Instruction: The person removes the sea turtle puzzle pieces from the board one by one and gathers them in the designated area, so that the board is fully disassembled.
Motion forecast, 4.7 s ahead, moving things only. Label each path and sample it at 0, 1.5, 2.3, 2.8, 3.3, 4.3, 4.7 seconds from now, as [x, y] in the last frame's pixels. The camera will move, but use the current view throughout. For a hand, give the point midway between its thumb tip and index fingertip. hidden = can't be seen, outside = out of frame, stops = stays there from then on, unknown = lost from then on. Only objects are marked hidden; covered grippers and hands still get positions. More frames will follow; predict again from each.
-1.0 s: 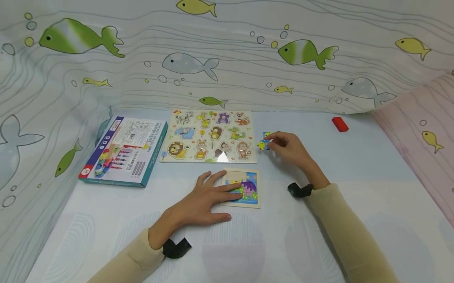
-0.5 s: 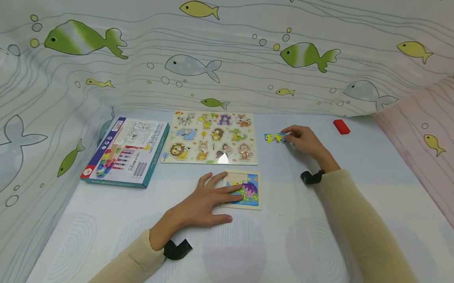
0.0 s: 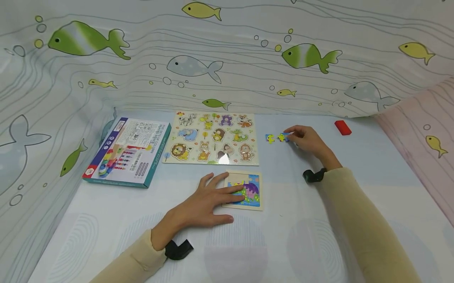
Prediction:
right hand: [283, 135] [281, 138] [283, 131] [259, 151] [248, 175] [247, 184] [248, 185]

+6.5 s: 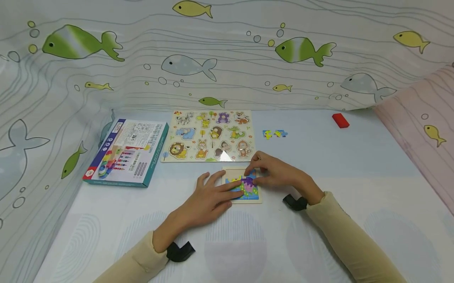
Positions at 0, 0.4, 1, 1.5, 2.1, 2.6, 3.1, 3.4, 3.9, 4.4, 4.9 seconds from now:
blue puzzle corner piece with purple tab: [252, 174] [251, 174] [251, 174] [251, 173] [250, 172] [252, 168] [264, 153] [283, 140] [295, 133] stops
right hand: [246, 180] [245, 180] [245, 181] [244, 179] [245, 174] [246, 168] [260, 151] [280, 137] [291, 130] [291, 131] [288, 134]

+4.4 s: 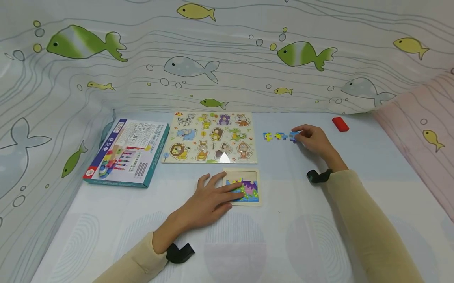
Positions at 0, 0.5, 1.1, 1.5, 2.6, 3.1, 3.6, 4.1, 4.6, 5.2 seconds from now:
right hand: [291, 133] [289, 137] [289, 137] [290, 137] [293, 130] [270, 137] [246, 164] [235, 177] [236, 180] [234, 184]

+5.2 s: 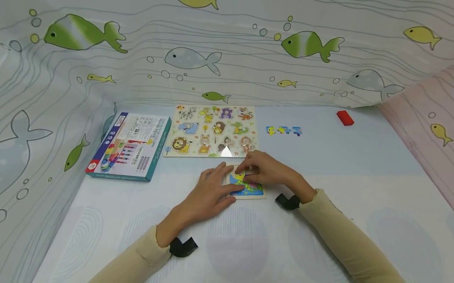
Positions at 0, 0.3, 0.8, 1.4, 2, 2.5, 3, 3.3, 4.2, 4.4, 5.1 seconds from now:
blue puzzle edge piece with yellow patch: [236, 179] [236, 179] [236, 180] [236, 180] [236, 180] [237, 180] [236, 179] [236, 176] [258, 150] [265, 144] [273, 142]
right hand: [236, 178] [235, 179] [236, 180] [236, 181] [236, 180] [235, 180] [234, 178] [234, 174] [257, 147] [264, 143] [270, 143]

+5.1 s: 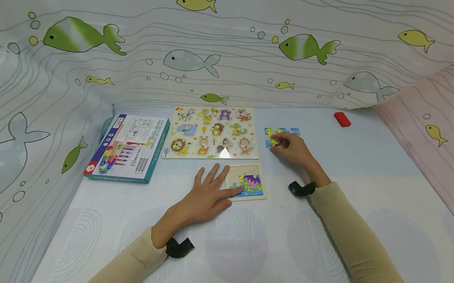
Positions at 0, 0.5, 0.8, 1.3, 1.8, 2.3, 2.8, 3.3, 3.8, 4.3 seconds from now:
right hand: [268, 144] [268, 145] [268, 145] [269, 144] [270, 144] [270, 140] [262, 143] [245, 168] [241, 176] [241, 176]

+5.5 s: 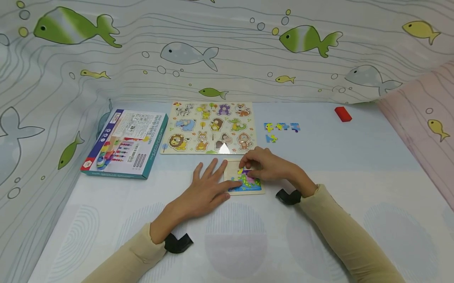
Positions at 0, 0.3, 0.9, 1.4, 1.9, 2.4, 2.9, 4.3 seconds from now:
purple, green and yellow puzzle piece: [244, 174] [244, 173] [244, 173] [244, 173] [244, 172] [245, 172] [246, 171] [282, 138]
right hand: [241, 173] [240, 174] [241, 175] [241, 175] [241, 173] [241, 172] [240, 173] [280, 133]

